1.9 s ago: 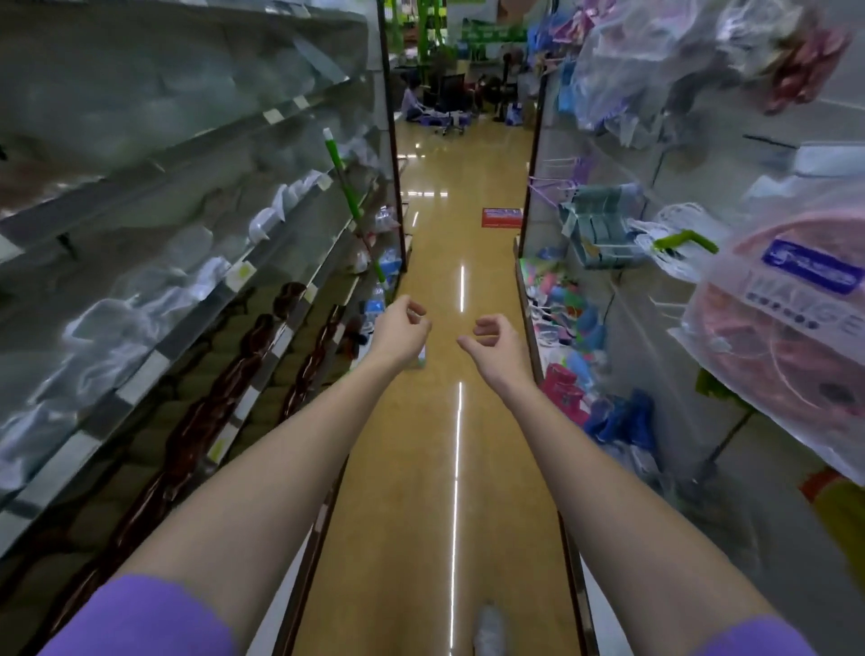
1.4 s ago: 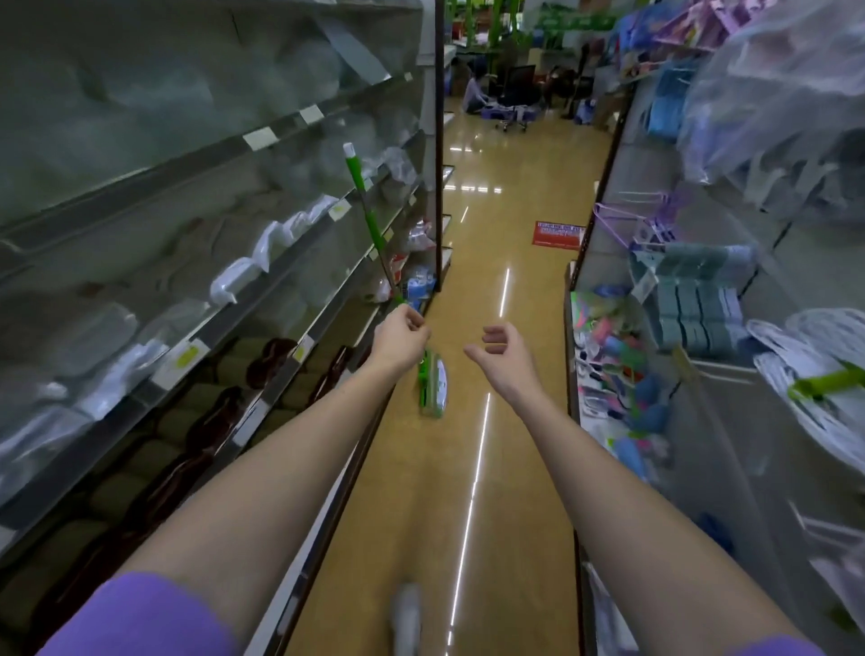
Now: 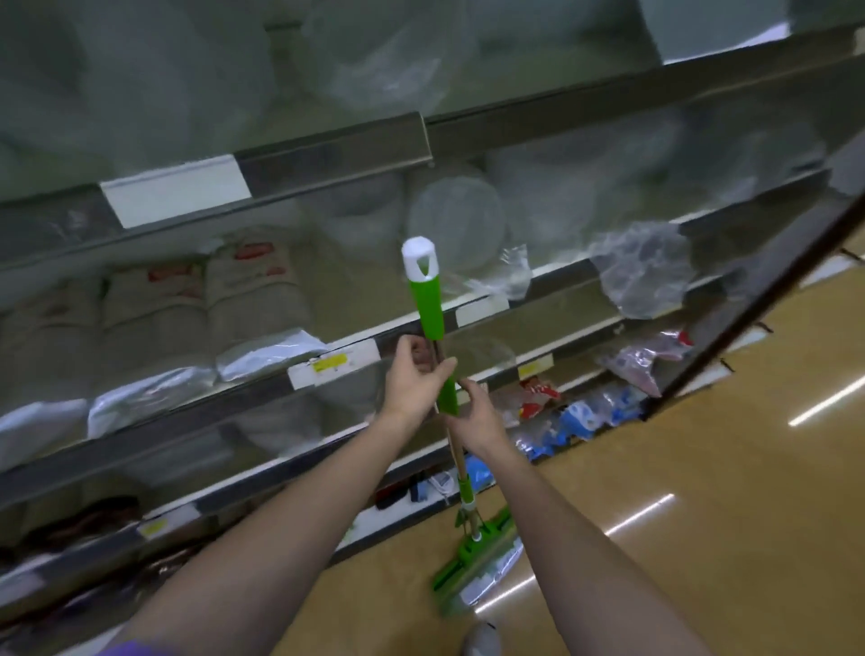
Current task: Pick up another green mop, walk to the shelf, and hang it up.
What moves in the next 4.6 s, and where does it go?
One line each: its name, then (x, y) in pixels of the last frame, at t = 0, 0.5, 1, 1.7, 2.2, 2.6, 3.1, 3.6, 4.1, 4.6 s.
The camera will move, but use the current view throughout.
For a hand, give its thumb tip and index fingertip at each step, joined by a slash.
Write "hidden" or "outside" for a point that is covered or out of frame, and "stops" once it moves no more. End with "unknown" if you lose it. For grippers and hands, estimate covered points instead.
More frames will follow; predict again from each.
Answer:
green sponge mop: (453, 433) (431, 443) (311, 503) outside outside outside hidden hidden hidden hidden
left hand: (454, 363)/(431, 350) (436, 356)/(417, 382) (179, 466)/(112, 513) unknown
right hand: (435, 419)/(448, 386) (400, 444)/(404, 434) (147, 600)/(154, 575) unknown

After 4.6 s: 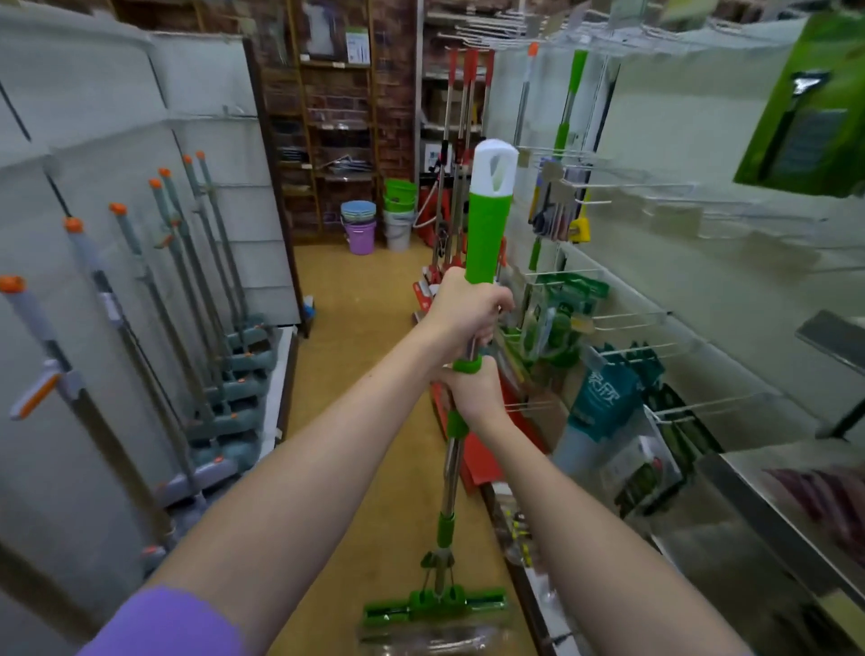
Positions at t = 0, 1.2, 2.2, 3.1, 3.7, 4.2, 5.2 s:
green sponge mop: (457, 426) (413, 232) (460, 189) (472, 162) (480, 148) (497, 156) (525, 164)
left hand: (504, 309)/(483, 300) (436, 182)/(426, 174) (488, 152)/(477, 141) (501, 117)/(492, 107) (517, 95)/(503, 86) (537, 105)/(524, 96) (579, 97)/(577, 88)
right hand: (437, 381)/(447, 388) (411, 216)/(413, 219) (474, 179)/(468, 180) (492, 149)/(485, 149) (503, 131)/(499, 129) (517, 138)/(515, 137) (548, 130)/(560, 137)

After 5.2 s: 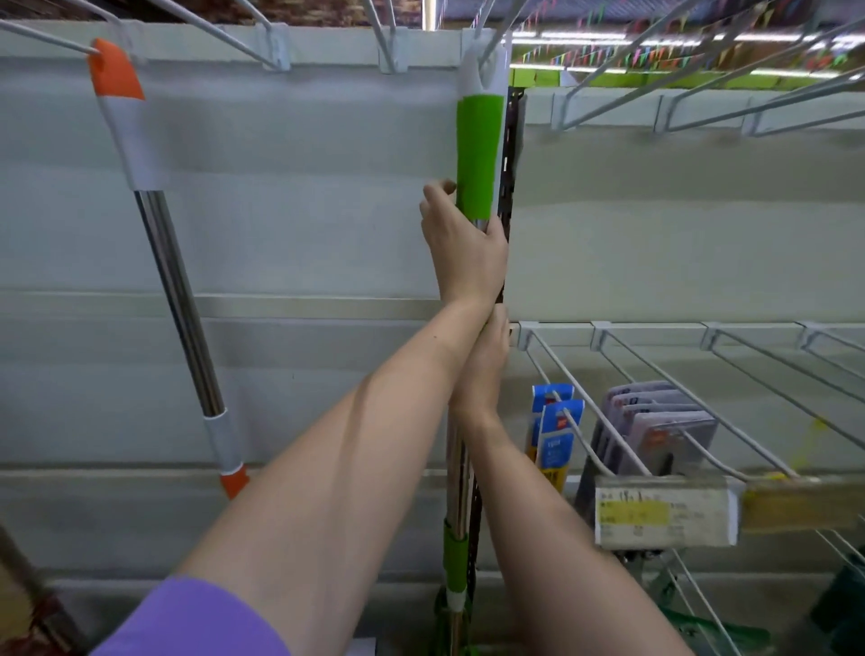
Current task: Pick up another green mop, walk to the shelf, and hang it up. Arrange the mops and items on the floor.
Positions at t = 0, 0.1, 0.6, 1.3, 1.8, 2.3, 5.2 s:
green sponge mop: (461, 440) (459, 444) (454, 445) outside stops
left hand: (484, 220)/(458, 197) (482, 222)/(458, 197) (487, 243)/(460, 222) (372, 384)/(385, 364) (269, 556)/(289, 520) outside unknown
right hand: (463, 322)/(467, 323) (463, 325)/(467, 323) (445, 332)/(470, 337) (380, 441)/(417, 406) (316, 626)/(370, 561) outside outside

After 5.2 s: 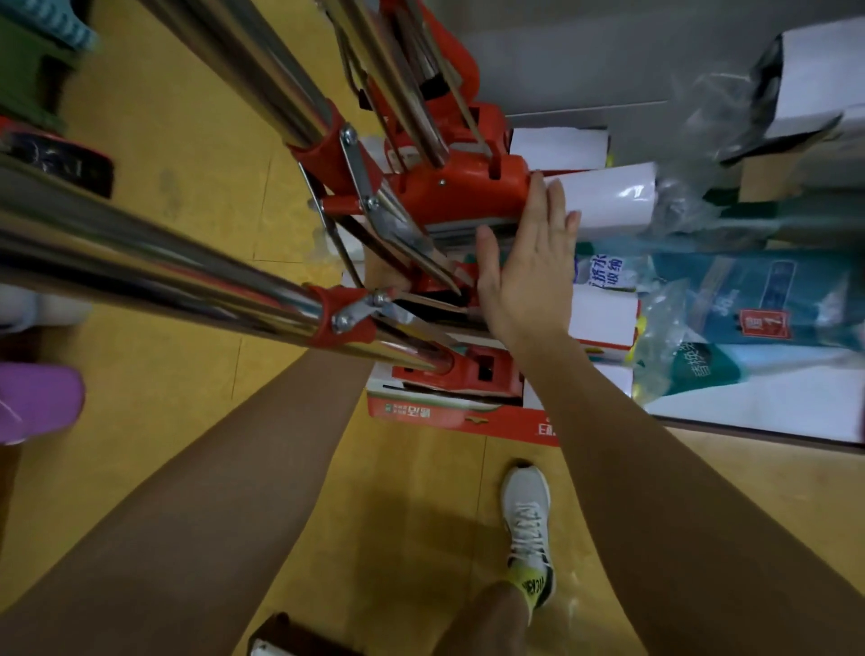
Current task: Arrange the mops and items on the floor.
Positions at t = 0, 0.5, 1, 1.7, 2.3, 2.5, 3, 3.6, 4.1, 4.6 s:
gray and orange sponge mop: (822, 81) (822, 81) (822, 81) (822, 81) (822, 81) (822, 81) (822, 81) outside outside outside
right hand: (495, 224)/(546, 177) (488, 247)/(522, 195) (512, 337)/(528, 257) outside outside outside outside outside outside outside

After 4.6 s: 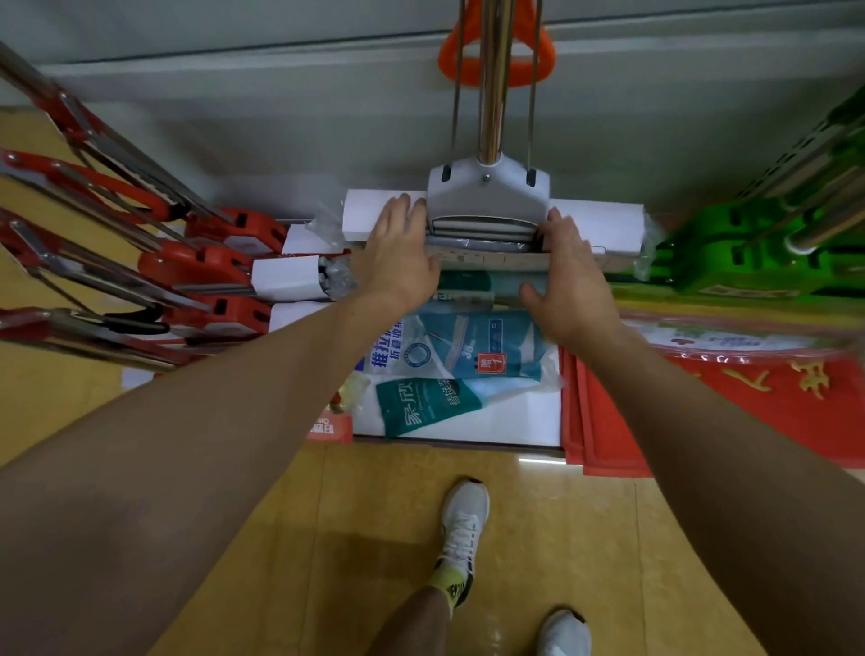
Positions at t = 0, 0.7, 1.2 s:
gray and orange sponge mop: (489, 192) (500, 194) (519, 201)
left hand: (433, 255)/(419, 199) (436, 269)/(421, 211) (464, 317)/(440, 249)
right hand: (520, 287)/(547, 215) (530, 288)/(543, 220) (568, 339)/(628, 241)

